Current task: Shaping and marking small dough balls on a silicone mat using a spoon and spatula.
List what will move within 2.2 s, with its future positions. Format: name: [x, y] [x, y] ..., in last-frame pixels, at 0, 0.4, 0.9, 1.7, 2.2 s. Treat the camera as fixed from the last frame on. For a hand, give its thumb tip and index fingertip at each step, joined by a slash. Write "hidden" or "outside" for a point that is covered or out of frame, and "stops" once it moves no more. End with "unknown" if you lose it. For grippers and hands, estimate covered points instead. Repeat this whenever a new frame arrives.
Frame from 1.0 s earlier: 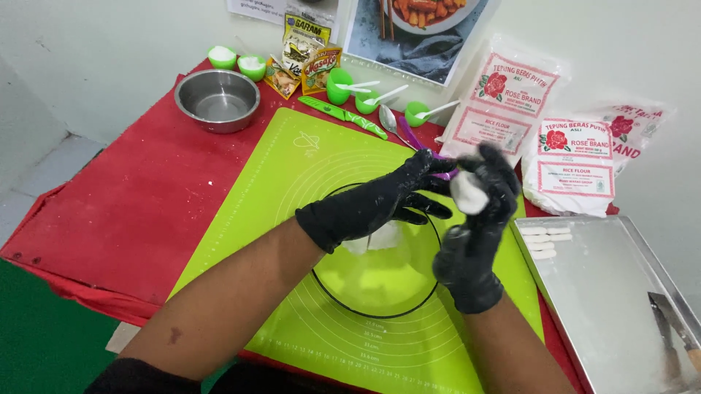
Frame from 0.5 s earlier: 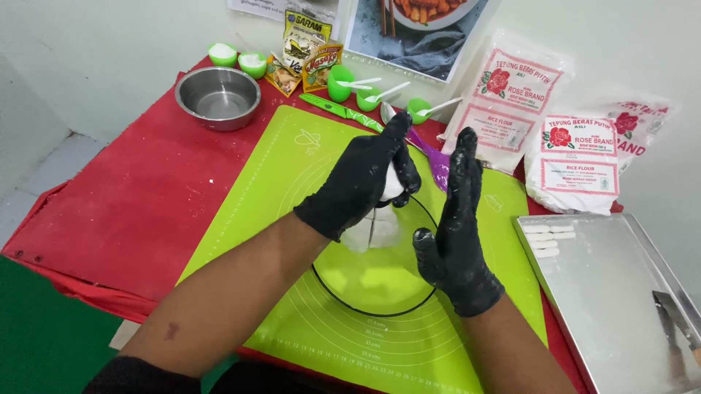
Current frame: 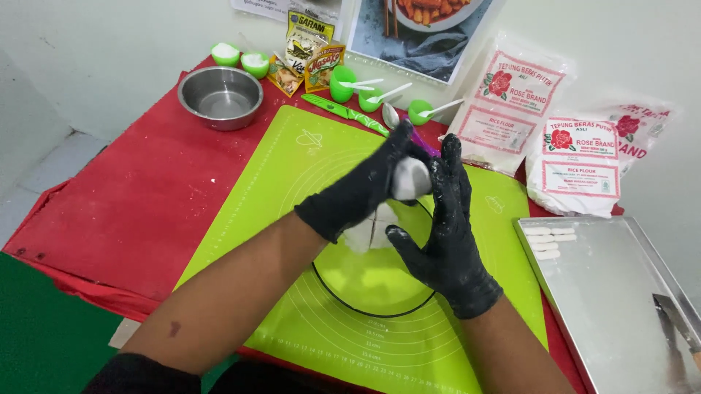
white dough ball: [410, 178] [486, 220] [479, 232] [387, 180] [469, 210]
left hand: [413, 124]/[435, 156] [420, 132]/[452, 149] [441, 158]/[471, 179] [408, 116]/[418, 158] [419, 137]/[456, 142]
right hand: [387, 226]/[431, 160] [458, 195]/[470, 189] [481, 208]/[457, 220] [407, 238]/[439, 162] [431, 199]/[465, 163]

